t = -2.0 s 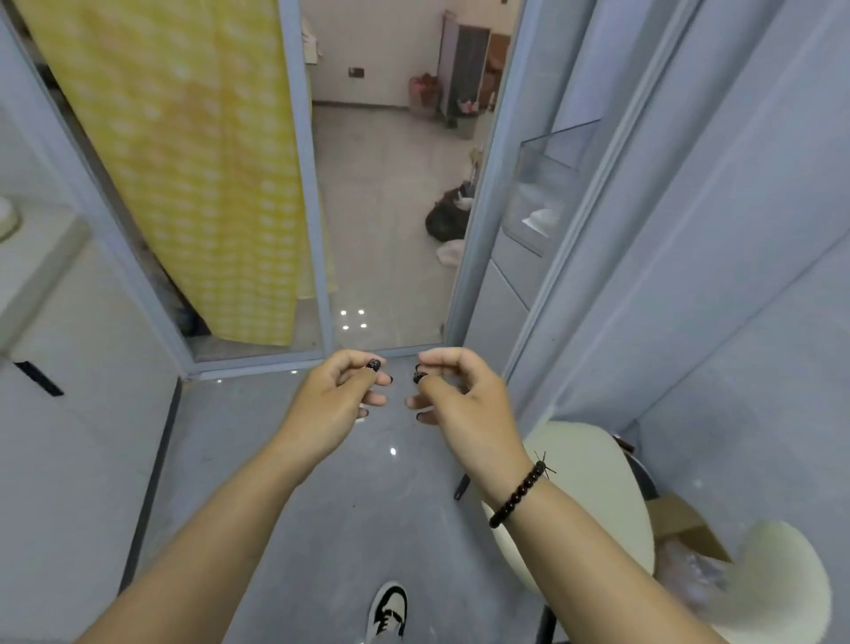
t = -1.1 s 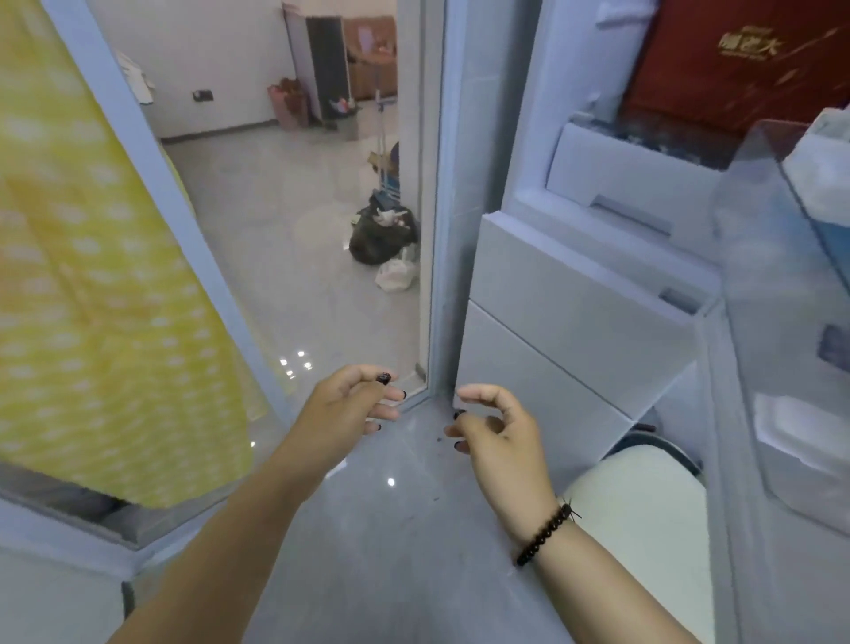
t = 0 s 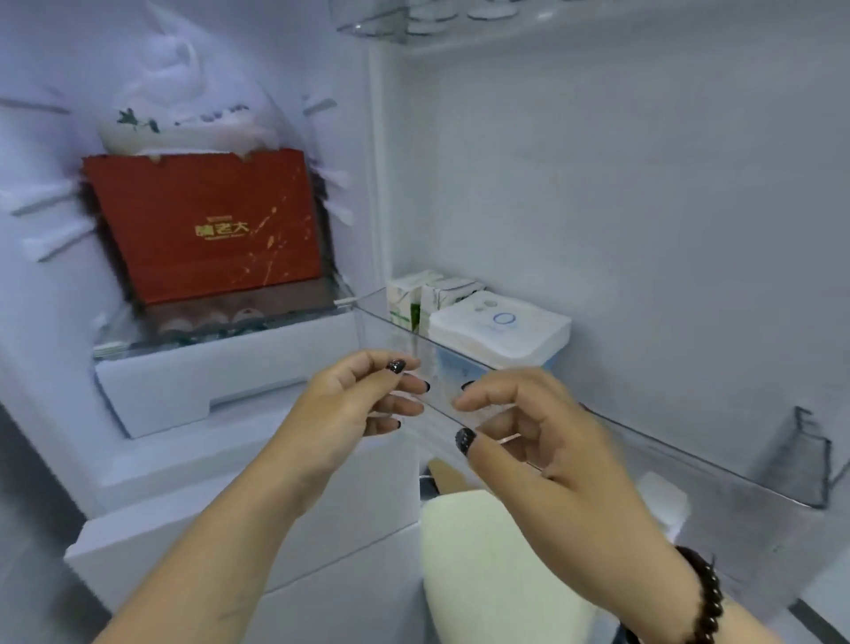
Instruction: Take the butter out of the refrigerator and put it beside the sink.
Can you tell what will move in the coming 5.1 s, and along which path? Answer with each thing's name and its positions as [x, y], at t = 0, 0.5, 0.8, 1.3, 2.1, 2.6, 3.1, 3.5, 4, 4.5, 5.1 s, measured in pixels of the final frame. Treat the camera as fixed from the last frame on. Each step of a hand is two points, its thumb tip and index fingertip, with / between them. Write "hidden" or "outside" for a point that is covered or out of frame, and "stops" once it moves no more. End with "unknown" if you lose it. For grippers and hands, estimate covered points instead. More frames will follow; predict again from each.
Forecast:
white refrigerator door: [611, 226] [611, 226] [611, 226] [611, 226] [611, 226] [611, 226] [611, 226] [611, 226] [611, 226] [611, 226] [630, 140]
small butter packet: [574, 415] [574, 415] [574, 415] [574, 415] [560, 422] [512, 438] [508, 439] [576, 393] [547, 381] outside [849, 481]
small butter packet: [663, 502] [663, 502] [663, 502] [663, 502] [663, 502] [641, 512] [620, 524] [646, 491] [707, 412] outside outside
left hand: [393, 368]/[419, 365] [459, 333]/[490, 342] [537, 311]/[567, 312] [606, 389]/[645, 369] [601, 414]/[619, 401] [546, 451]/[570, 417] [552, 446]/[585, 412] [579, 370]/[605, 353] [530, 346]/[535, 332] [828, 461]/[847, 427] outside/[809, 428]
right hand: [465, 439]/[456, 409] [645, 315]/[636, 297] [692, 377]/[696, 366] [670, 453]/[681, 394] [667, 476]/[683, 423] [635, 511]/[658, 481] [626, 486]/[650, 474] [599, 488]/[643, 448] [659, 453]/[732, 357] outside outside

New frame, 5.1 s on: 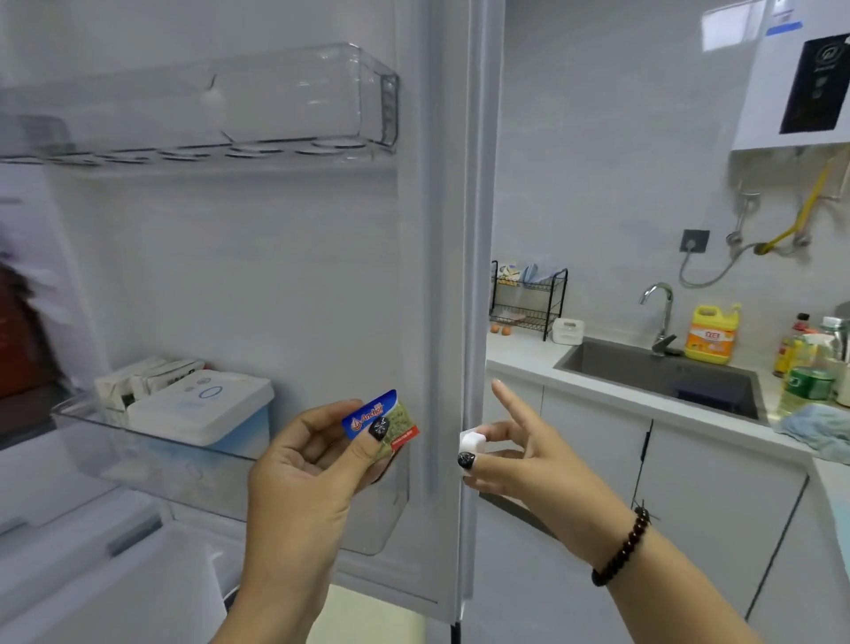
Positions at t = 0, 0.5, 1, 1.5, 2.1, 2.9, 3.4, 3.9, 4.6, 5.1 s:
white refrigerator door: [272, 252] [272, 270] [184, 301] outside hidden hidden hidden hidden hidden hidden
small butter packet: [381, 425] [341, 466] outside hidden outside [45, 568] [58, 529] [304, 520] [618, 456] [592, 375]
small butter packet: [471, 445] [479, 455] [399, 601] outside outside [207, 525] [183, 520] [391, 545] [681, 493] [639, 387]
left hand: [377, 432]/[364, 404] [339, 470]/[325, 436] outside unknown
right hand: [461, 468]/[487, 377] [475, 482]/[471, 387] outside/[366, 543] outside outside [215, 567]/[219, 539] [191, 551]/[192, 494] [402, 544]/[397, 537] [677, 509]/[674, 491] [641, 400]/[638, 392]

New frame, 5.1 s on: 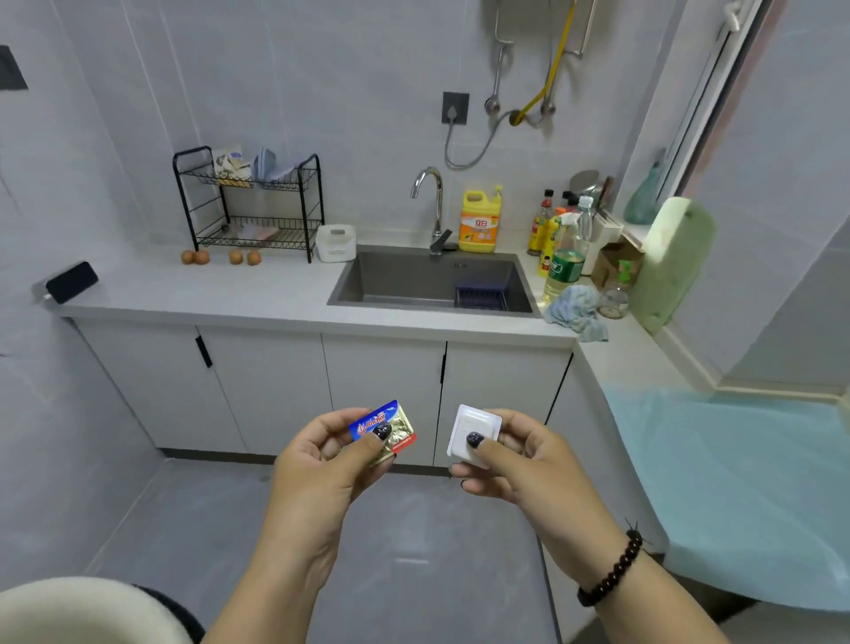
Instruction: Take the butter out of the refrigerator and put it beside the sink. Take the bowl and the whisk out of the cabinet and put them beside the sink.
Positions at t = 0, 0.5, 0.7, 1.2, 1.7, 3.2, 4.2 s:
small butter packet: [384, 432] [312, 271] [302, 252] [285, 211] [250, 212] [255, 218] [276, 214]
small butter packet: [473, 434] [380, 300] [358, 278] [338, 220] [309, 233] [285, 258] [285, 258]
left hand: [379, 435]/[372, 416] [316, 307]/[312, 295] [301, 281]/[297, 274] [281, 231]/[281, 226] [253, 237]/[254, 233] [274, 246]/[273, 240] [377, 250]/[381, 242]
right hand: [476, 442]/[466, 422] [379, 303]/[373, 293] [358, 279]/[351, 272] [337, 214]/[329, 210] [307, 231]/[303, 233] [296, 252]/[295, 249] [402, 260]/[401, 254]

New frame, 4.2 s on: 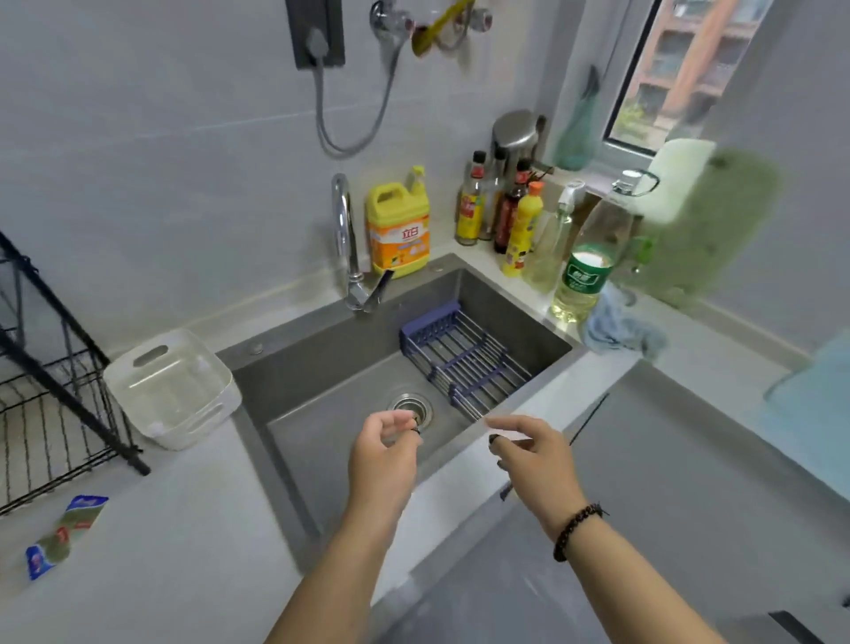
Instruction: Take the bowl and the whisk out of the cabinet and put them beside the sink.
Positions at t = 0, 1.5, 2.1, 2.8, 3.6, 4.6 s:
left hand: [412, 437]/[415, 416] outside outside unknown
right hand: [496, 438]/[484, 424] outside unknown

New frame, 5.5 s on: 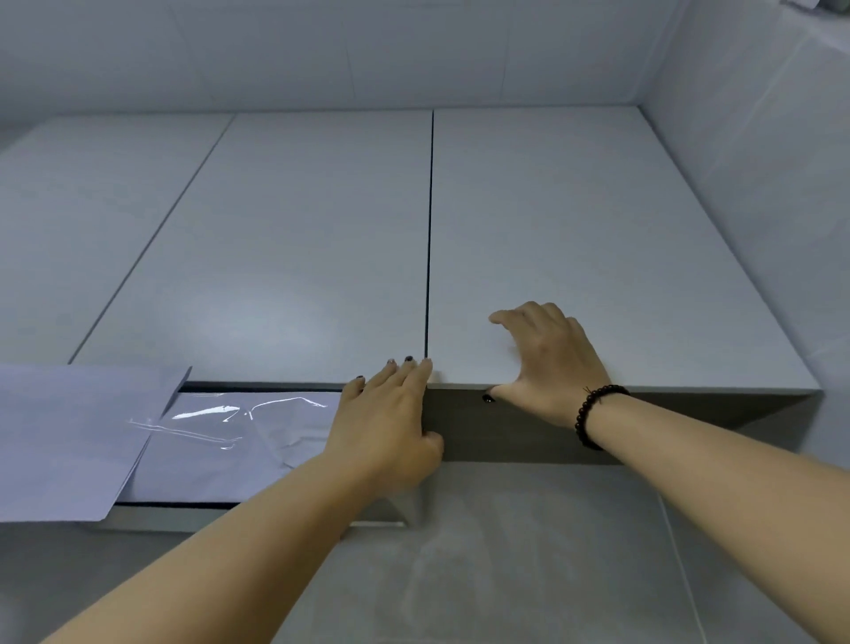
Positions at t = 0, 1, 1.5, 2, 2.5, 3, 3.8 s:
white cabinet door: [591, 246] [586, 187] [657, 100] [827, 49] outside outside [847, 206]
left hand: [436, 422]/[431, 348] [545, 212]/[514, 205] [831, 142]/outside outside [820, 367]/outside [700, 427]/[700, 387] [518, 419]/[513, 371]
right hand: [491, 396]/[491, 325] [664, 343]/[672, 257] [755, 294]/[757, 216] outside outside outside [597, 350]/[606, 327]

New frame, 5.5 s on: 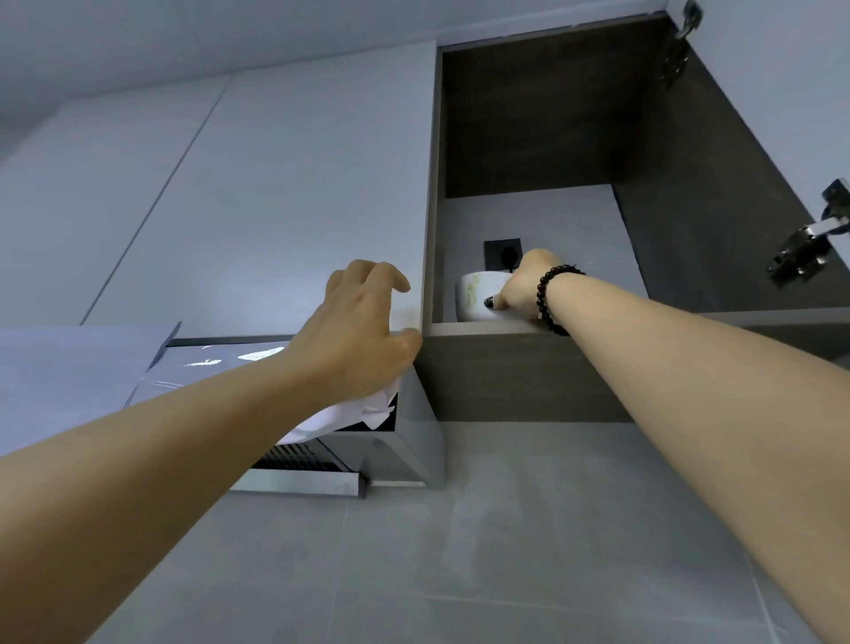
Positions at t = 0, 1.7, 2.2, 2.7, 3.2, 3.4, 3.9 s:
white floral bowl: [489, 297] [557, 245] [526, 296] [540, 344] [584, 363] [603, 427] [560, 631]
wire whisk with wooden handle: [657, 313] [657, 313] [657, 313] [660, 312] [664, 211] [687, 242] [658, 440]
left hand: [411, 322]/[409, 274] [564, 190]/[511, 233] [533, 249]/[459, 268] [557, 306]/[477, 299] [622, 316]/[502, 309] [626, 380]/[500, 345] outside/[427, 487]
right hand: [494, 302]/[513, 282] [607, 230]/[582, 215] [642, 306]/[663, 314] [675, 298]/[699, 305] [784, 174]/[768, 195] outside [835, 423]/[827, 436]

